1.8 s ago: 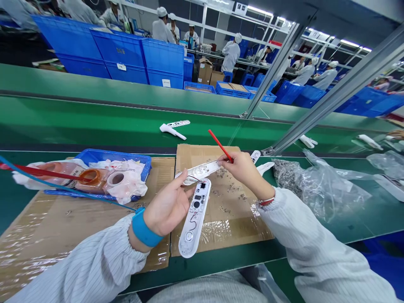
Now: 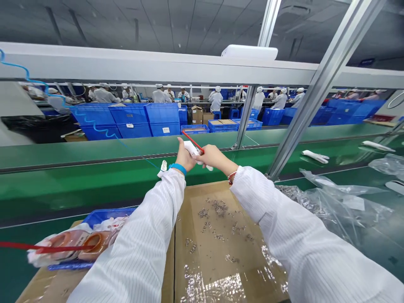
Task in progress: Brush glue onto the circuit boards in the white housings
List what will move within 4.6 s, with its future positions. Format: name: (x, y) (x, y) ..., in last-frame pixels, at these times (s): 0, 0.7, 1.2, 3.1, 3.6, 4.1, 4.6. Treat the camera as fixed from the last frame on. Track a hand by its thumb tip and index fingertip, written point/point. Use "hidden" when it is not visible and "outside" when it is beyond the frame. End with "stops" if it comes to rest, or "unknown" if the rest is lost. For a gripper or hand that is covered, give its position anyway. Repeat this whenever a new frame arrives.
red-handled glue brush: (196, 145) (230, 165) (345, 232) hidden (178, 209) (190, 197) (208, 201)
white housing with circuit board: (193, 151) (209, 183) stops
white housing with circuit board: (163, 168) (206, 184) (204, 189) (169, 195) (109, 295) (128, 268) (168, 203)

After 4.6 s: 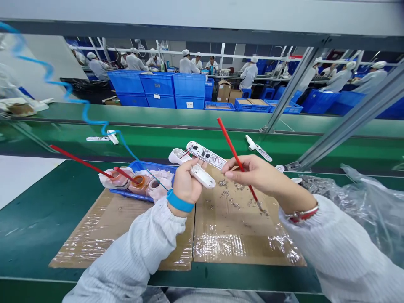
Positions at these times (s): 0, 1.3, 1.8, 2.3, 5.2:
red-handled glue brush: (240, 165) (234, 174) (291, 151) (282, 162) (342, 230)
white housing with circuit board: (199, 162) (195, 157) (245, 154) (283, 152) (283, 152)
white housing with circuit board: (287, 174) (287, 174) (287, 174) (283, 171) (240, 181)
left hand: (200, 158)/(196, 154) (201, 156)/(188, 148) unknown
right hand: (225, 172)/(223, 174) (215, 177)/(221, 173) (279, 150)/(281, 152) (273, 163)/(275, 166) (335, 232)/(327, 239)

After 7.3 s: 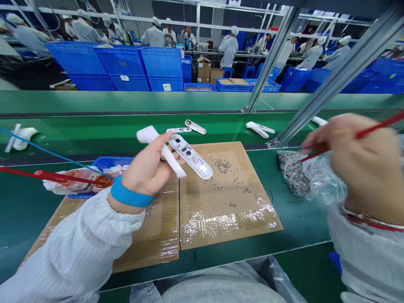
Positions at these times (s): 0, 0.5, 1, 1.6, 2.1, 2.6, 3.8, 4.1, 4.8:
red-handled glue brush: hidden (223, 177) (217, 175) (227, 163) (230, 159) (228, 158) (234, 150) (238, 132) (244, 110)
white housing with circuit board: (178, 153) (169, 152) (170, 154) (170, 157) (192, 151) (192, 150) (197, 132) (204, 97) (236, 132)
white housing with circuit board: (188, 128) (188, 128) (188, 128) (188, 128) (188, 128) (188, 128) (188, 128) (188, 128) (250, 106)
left hand: (177, 134)/(176, 137) (167, 137)/(160, 139) unknown

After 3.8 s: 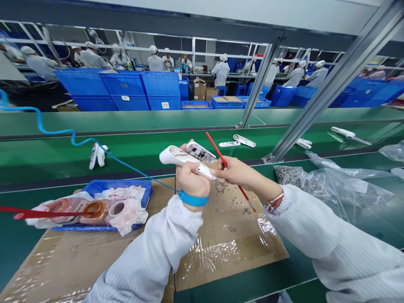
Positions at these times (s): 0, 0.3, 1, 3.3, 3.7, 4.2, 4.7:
red-handled glue brush: (230, 171) (233, 151) (238, 127) hidden outside outside (348, 226)
white housing with circuit board: (191, 158) (196, 130) (228, 162) stops
white housing with circuit board: (239, 141) (239, 141) (239, 132) (176, 237) (174, 241) (173, 238) (172, 239)
left hand: (195, 160)/(184, 142) (181, 130)/(180, 130) (193, 133)/(187, 133) (192, 218)/(173, 199) (194, 221)/(173, 203) (191, 220)/(171, 204) (182, 221)/(169, 200)

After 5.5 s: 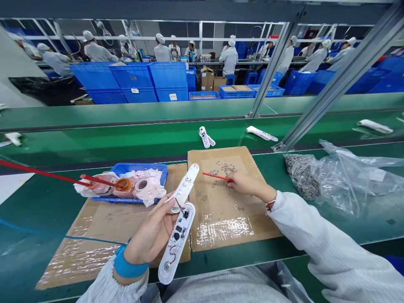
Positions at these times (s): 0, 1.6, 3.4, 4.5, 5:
red-handled glue brush: (227, 179) (231, 165) (252, 110) (136, 168) (149, 218)
white housing with circuit board: (182, 217) (200, 221) (216, 115) (157, 144) (157, 144)
white housing with circuit board: (206, 137) (206, 137) (206, 137) hidden (30, 302)
left hand: (177, 199)/(181, 192) (197, 197)/(203, 196) (211, 116)/(208, 111) unknown
right hand: (228, 184)/(227, 187) (223, 173)/(220, 174) (232, 111)/(232, 115) (116, 182)/(134, 175) (134, 213)/(142, 219)

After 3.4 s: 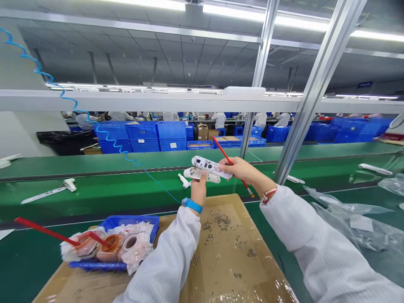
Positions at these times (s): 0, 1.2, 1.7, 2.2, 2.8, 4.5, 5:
red-handled glue brush: (233, 167) (133, 221) (138, 281) outside (188, 251) hidden hidden
white housing with circuit board: (207, 169) (159, 200) stops
white housing with circuit board: (184, 180) hidden outside outside outside outside outside
right hand: (219, 167)/(219, 170) (110, 238)/(129, 229) (125, 273)/(129, 284) outside (175, 237)/(180, 261) unknown

